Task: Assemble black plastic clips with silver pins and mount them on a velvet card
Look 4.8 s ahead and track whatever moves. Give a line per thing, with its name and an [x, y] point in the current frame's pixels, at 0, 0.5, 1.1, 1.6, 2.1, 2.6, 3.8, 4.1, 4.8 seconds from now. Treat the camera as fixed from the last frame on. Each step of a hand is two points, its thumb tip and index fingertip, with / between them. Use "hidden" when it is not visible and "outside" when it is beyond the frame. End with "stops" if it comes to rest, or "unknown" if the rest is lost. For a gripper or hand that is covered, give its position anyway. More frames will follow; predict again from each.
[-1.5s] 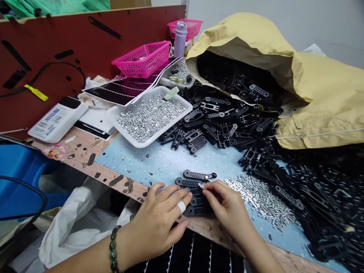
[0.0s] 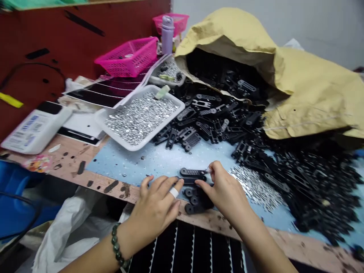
black adhesive pad strip: hidden hidden [240, 262] [243, 261] [218, 217] [192, 172] hidden hidden hidden
left hand: [176, 198]/[183, 182] outside [234, 270]/[250, 265] [233, 262]/[248, 256] [224, 259]/[242, 259] [180, 190]/[187, 174] [196, 203]/[200, 172] [200, 205]/[203, 172] [106, 229]/[113, 198]
right hand: [200, 180]/[209, 175] outside [251, 269]/[244, 262] [239, 258]/[245, 263] unknown

